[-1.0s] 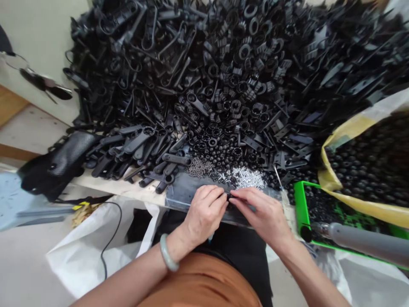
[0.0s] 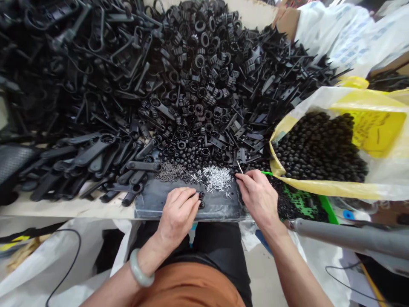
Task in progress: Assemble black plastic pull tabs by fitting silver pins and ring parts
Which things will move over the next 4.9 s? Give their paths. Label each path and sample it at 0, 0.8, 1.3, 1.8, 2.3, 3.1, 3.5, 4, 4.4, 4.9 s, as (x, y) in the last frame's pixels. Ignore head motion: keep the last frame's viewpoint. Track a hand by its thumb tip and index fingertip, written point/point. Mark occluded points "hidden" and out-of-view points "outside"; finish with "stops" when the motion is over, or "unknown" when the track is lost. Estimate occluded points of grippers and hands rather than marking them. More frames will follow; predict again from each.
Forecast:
grey electric screwdriver: (355, 238) (355, 238) (355, 238) (355, 238) (355, 238) (355, 238) (355, 238) (355, 238) (329, 214) (299, 187)
left hand: (197, 200)/(201, 197) (196, 202)/(201, 201) (194, 201)/(198, 205) (195, 200)/(199, 205) (193, 200)/(201, 194) (193, 197)/(200, 192) (193, 197)/(200, 191) (193, 198)/(201, 191) (197, 198)/(205, 186) (200, 197)/(208, 189)
right hand: (241, 178)/(237, 175) (204, 207)/(202, 209) (202, 204)/(201, 209) (233, 191)/(231, 195) (285, 245)/(284, 252) (224, 217)/(215, 201) (228, 217)/(220, 202) (309, 253)/(315, 237) unknown

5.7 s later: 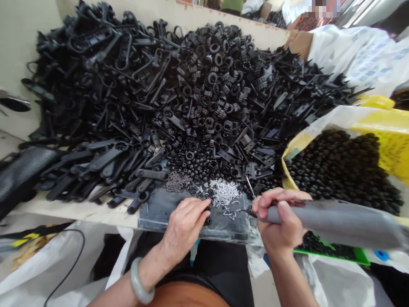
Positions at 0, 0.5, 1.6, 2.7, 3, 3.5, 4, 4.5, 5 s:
grey electric screwdriver: (332, 222) (270, 227) (255, 220) (259, 211) (312, 214) (302, 218) (301, 220) (311, 247) (276, 258)
black plastic pull tab pieces: (208, 218) (207, 219) (207, 220) (204, 219) (207, 220) (207, 218) (207, 218) (196, 216) (193, 214)
left hand: (207, 212)/(213, 203) (209, 214)/(213, 206) (209, 213)/(213, 206) (206, 211)/(210, 214) (207, 212)/(212, 207) (201, 211)/(214, 200) (198, 211)/(212, 201) (212, 225)/(221, 220) (212, 228)/(214, 230)
right hand: (277, 200)/(284, 201) (237, 205)/(241, 202) (238, 202)/(240, 202) (221, 199)/(230, 198) (269, 197)/(275, 197) (258, 206)/(265, 206) (257, 206)/(264, 207) (281, 226)/(276, 223) (253, 230)/(251, 226)

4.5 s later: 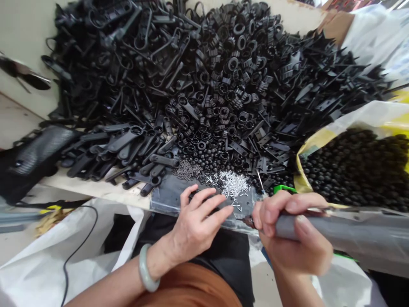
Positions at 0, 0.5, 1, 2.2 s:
grey electric screwdriver: (342, 235) (317, 236) (325, 243) (303, 224)
black plastic pull tab pieces: (206, 203) (202, 200) (203, 204) (198, 196)
left hand: (220, 212)/(231, 209) (222, 215)/(223, 217) (221, 219)/(221, 206) (219, 210)/(221, 213)
right hand: (301, 216)/(294, 213) (274, 216)/(271, 213) (282, 222)/(279, 219) (250, 207)/(253, 205)

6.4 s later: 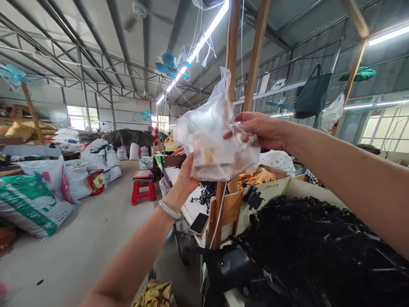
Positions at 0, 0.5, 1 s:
translucent plastic bag: (216, 141) (217, 141) (208, 139)
left hand: (197, 149)/(202, 146) (200, 153)/(205, 151) (203, 159)/(203, 151)
right hand: (233, 131)/(231, 124) (229, 119)/(234, 122) (231, 140)/(230, 137)

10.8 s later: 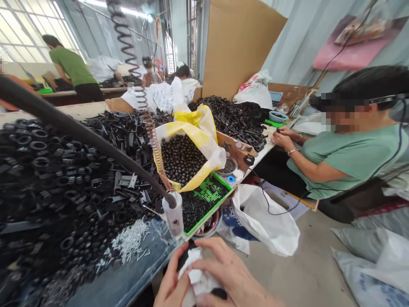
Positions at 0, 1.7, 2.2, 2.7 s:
white tissue: (198, 277) (240, 172) (237, 174) hidden
right hand: (197, 303)/(189, 272) (243, 179)/(233, 178) (250, 179)/(242, 177) (156, 304)/outside

